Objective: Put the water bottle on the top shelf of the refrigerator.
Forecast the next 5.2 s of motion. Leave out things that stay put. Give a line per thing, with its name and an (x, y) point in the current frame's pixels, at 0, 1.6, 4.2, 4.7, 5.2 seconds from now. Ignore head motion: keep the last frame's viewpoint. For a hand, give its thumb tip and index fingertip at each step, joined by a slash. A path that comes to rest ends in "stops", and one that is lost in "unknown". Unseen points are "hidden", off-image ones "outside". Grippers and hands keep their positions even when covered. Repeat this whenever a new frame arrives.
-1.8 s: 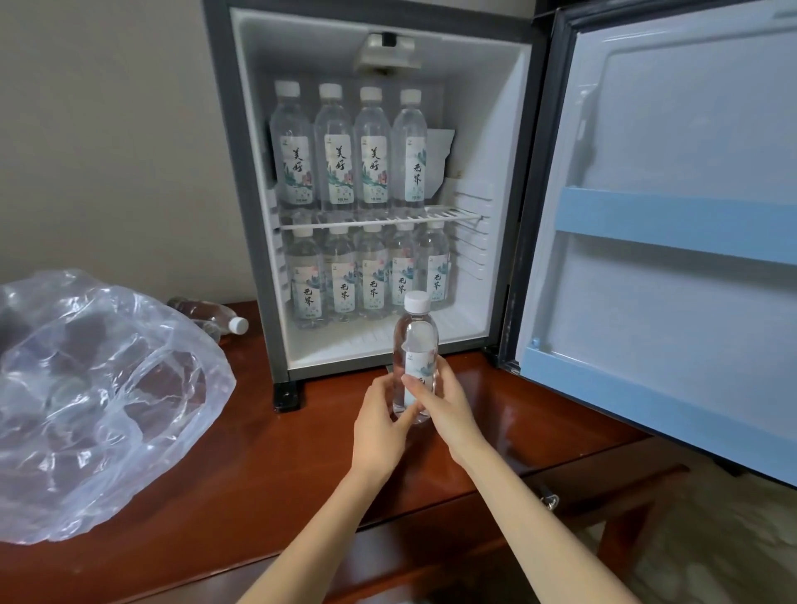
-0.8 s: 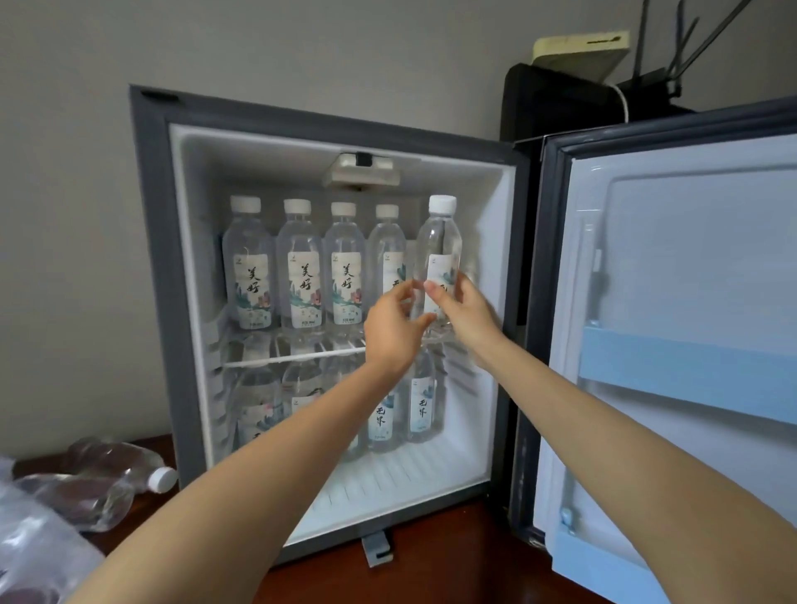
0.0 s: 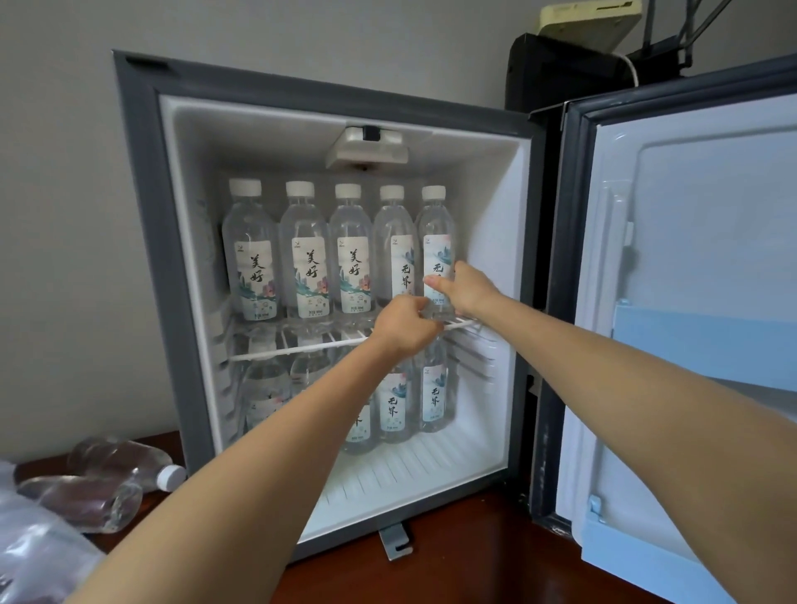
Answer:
translucent plastic bag: (35, 550) (35, 550) outside outside outside
left hand: (437, 326)/(433, 309) outside outside outside outside
right hand: (425, 275)/(443, 281) outside unknown

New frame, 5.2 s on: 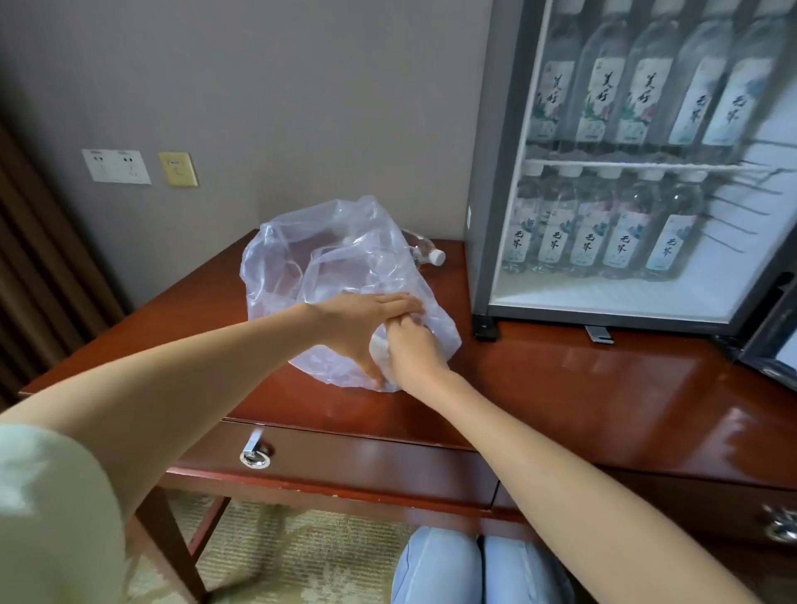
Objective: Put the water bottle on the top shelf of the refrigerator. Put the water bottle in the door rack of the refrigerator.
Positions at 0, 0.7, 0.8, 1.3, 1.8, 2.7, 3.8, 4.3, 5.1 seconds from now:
clear water bottle: hidden (472, 338) (487, 337) (506, 312) (528, 297) (657, 347) outside outside outside
translucent plastic bag: (342, 289) (310, 283) (294, 282) (223, 275) stops
left hand: (379, 386)/(425, 307) (405, 368)/(401, 303) (410, 358)/(398, 296) (504, 334)/(444, 278) (550, 331)/(535, 300) (637, 393)/(644, 328) outside outside (655, 359)/(663, 330)
right hand: (386, 343)/(388, 325) (504, 341)/(498, 334) (524, 333)/(512, 329) (564, 322)/(528, 323) (563, 327)/(540, 316) (615, 375)/(638, 350) outside outside outside

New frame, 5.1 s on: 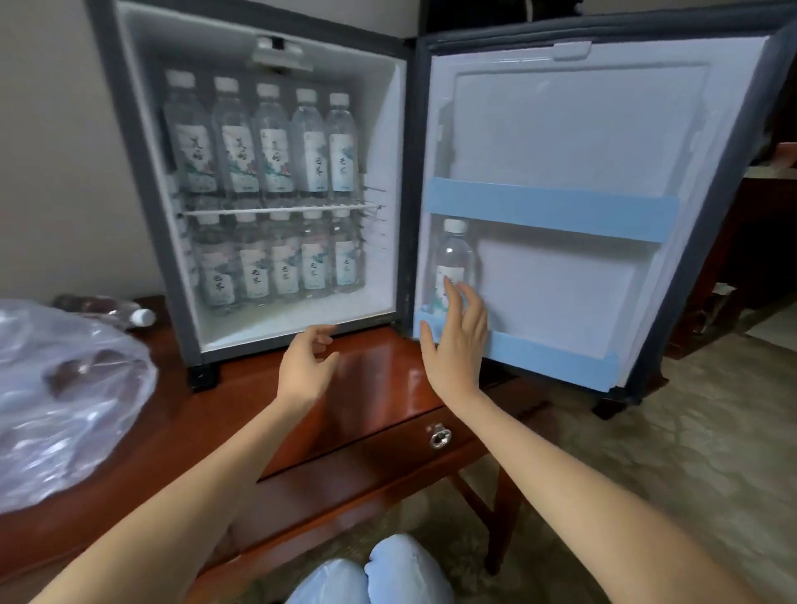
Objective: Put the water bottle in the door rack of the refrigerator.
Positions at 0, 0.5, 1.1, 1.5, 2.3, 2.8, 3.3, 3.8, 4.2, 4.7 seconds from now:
clear water bottle: hidden (51, 331) (51, 331) (51, 331) (52, 341) (63, 379) (124, 393) (222, 360) (229, 361) (379, 341)
left hand: (334, 356)/(334, 332) (32, 467)/outside (18, 409)/(19, 378) (41, 358)/(46, 351) (24, 366)/(45, 358) (45, 387)/(49, 394) (144, 398)/(110, 366) (230, 395)/(213, 358) (241, 399)/(232, 364) (377, 377)/(375, 335)
right hand: (425, 322)/(446, 284) (160, 429)/(150, 394) (79, 385)/(87, 347) (65, 352)/(70, 313) (53, 345)/(92, 329) (68, 378)/(110, 369) (163, 392)/(166, 384) (233, 382)/(226, 366) (227, 377)/(231, 368) (366, 356)/(374, 342)

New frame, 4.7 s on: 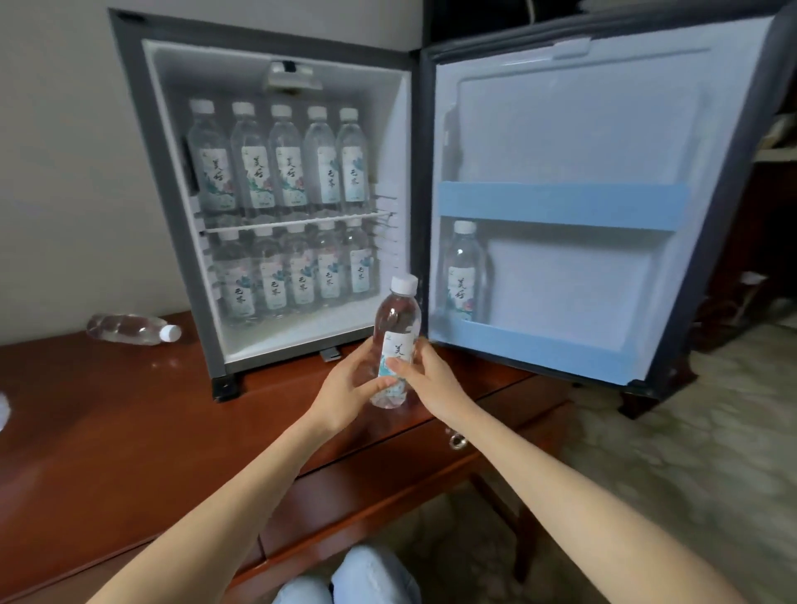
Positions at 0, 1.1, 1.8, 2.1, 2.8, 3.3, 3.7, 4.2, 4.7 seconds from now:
clear water bottle: (396, 342) (492, 282) stops
clear water bottle: (132, 329) (132, 329) (132, 329) (132, 329) (132, 329) (132, 329) (136, 331) (129, 365) (218, 387)
left hand: (396, 379)/(392, 338) (498, 322)/(491, 300) (493, 320)/(472, 316) (432, 345)/(440, 321) (84, 444)/(87, 415) (109, 363)/(96, 340) (109, 357)/(96, 328) (129, 389)/(116, 349) (210, 413)/(177, 377)
right hand: (384, 358)/(391, 345) (490, 306)/(498, 296) (486, 303)/(509, 297) (477, 312)/(496, 299) (186, 416)/(154, 389) (135, 354)/(144, 317) (147, 339)/(161, 318) (143, 378)/(163, 348) (217, 364)/(236, 352)

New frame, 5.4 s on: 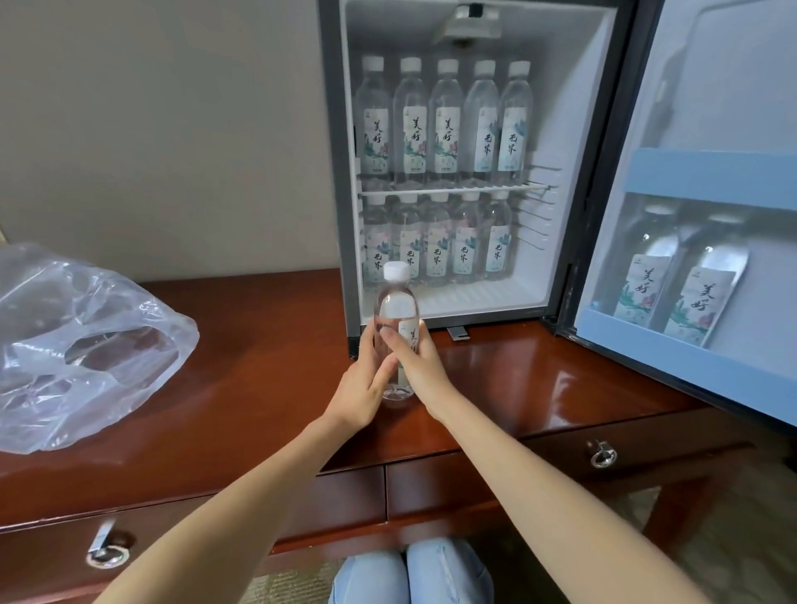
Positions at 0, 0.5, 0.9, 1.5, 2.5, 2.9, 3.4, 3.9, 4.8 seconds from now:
clear water bottle: (397, 331) (405, 328) (476, 348) (633, 381) outside outside outside stops
mini refrigerator door: (704, 187) (704, 187) (704, 187) (704, 187) (704, 187) (704, 187) (704, 187) (704, 187) outside
left hand: (399, 353)/(382, 318) (408, 373)/(396, 340) (479, 401)/(478, 367) (627, 435)/(626, 400) (778, 363)/(751, 323) (785, 359)/(750, 319) (772, 353)/(738, 302) (749, 357)/(745, 338) outside
right hand: (379, 331)/(387, 317) (388, 333)/(410, 321) (449, 365)/(467, 360) (597, 381)/(624, 353) (747, 333)/outside (752, 322)/outside (761, 315)/outside (786, 318)/outside outside

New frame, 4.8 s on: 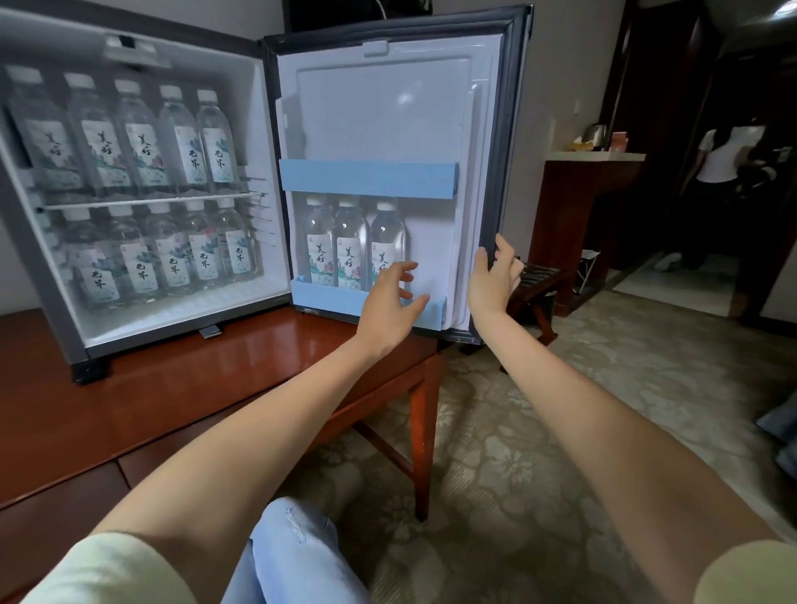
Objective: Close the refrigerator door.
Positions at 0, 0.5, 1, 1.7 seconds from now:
mini refrigerator door: (384, 178) (361, 189) (170, 188) (144, 172)
left hand: (425, 292)/(415, 264) (392, 277)/(380, 255) (185, 288)/(141, 249) (22, 260)/outside
right hand: (480, 251)/(494, 238) (467, 254)/(464, 258) (207, 293)/(226, 282) (49, 279)/(41, 264)

